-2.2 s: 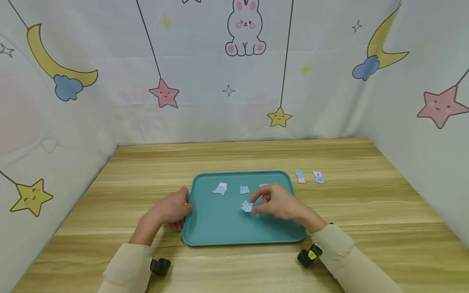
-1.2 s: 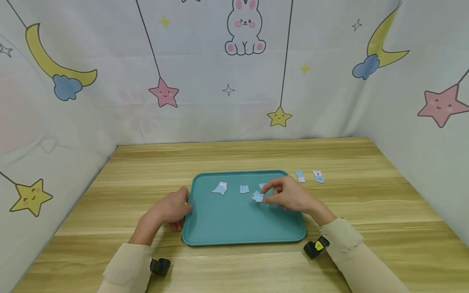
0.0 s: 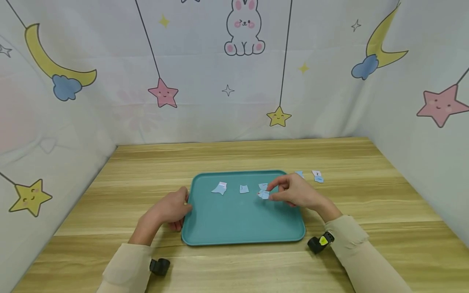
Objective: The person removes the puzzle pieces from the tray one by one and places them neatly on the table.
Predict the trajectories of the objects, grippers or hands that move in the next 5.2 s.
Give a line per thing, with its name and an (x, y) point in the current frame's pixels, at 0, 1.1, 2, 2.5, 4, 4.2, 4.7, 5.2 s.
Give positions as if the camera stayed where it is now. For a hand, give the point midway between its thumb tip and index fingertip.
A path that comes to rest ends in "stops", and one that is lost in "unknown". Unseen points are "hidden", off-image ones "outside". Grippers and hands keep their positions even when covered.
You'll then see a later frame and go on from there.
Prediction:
light blue jagged paper puzzle piece: (264, 195) (273, 191) (283, 187) (287, 187) (308, 178) (312, 178) (315, 178) (322, 176)
right hand: (264, 194) (274, 192) (283, 188) (286, 187) (308, 179) (310, 178) (313, 179) (320, 177)

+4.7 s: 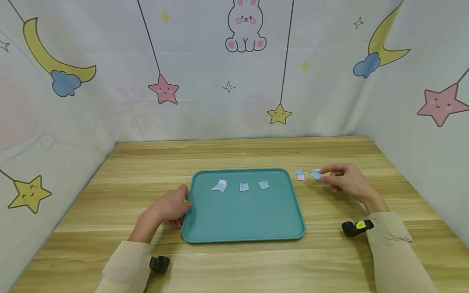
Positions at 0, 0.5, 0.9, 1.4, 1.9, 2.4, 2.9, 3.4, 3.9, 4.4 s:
light blue jagged paper puzzle piece: (316, 174) (323, 173) (329, 170) (335, 169) (338, 172) stops
right hand: (314, 176) (321, 173) (326, 172) (332, 170) (335, 172) (336, 174) (334, 174) (335, 174) (331, 165) (318, 157)

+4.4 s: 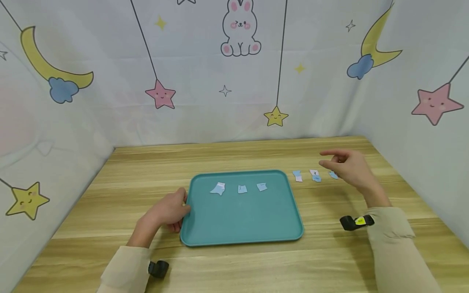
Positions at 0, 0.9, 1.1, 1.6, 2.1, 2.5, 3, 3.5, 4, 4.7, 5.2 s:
right hand: (314, 158) (276, 172) (272, 174) (268, 178) (265, 177) (262, 178) (260, 183) stops

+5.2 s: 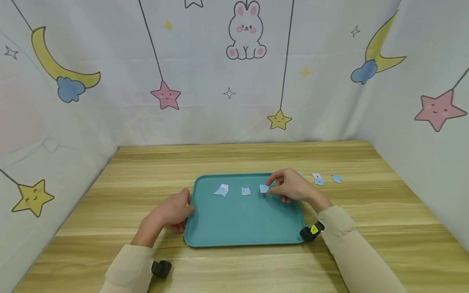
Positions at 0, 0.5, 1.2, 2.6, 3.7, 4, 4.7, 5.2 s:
light blue square paper puzzle piece: (264, 189) (270, 190) (289, 185) (305, 194) (302, 195) stops
right hand: (263, 189) (269, 190) (288, 186) (303, 194) (299, 195) (302, 193) (299, 185) (293, 182)

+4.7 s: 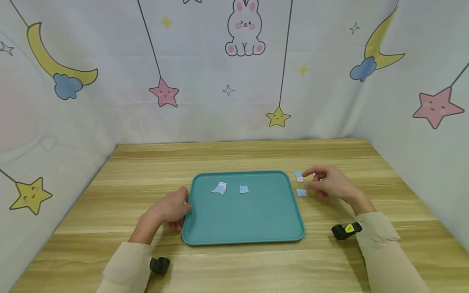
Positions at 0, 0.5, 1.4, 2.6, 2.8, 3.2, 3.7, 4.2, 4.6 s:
right hand: (299, 181) (293, 178) (278, 181) (257, 183) (253, 185) (250, 187) (246, 188) stops

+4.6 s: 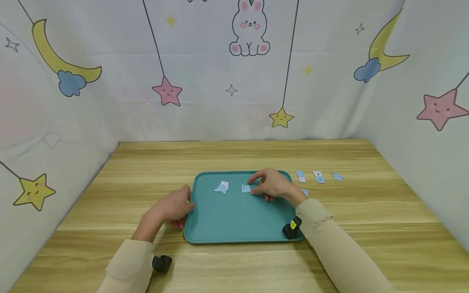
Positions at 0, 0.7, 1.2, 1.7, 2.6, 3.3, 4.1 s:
light blue square puzzle piece with dark mark: (246, 189) (246, 189) (246, 190) (249, 191) (261, 187) (269, 186) (272, 188)
right hand: (245, 187) (244, 189) (245, 189) (248, 189) (261, 187) (268, 187) (271, 188)

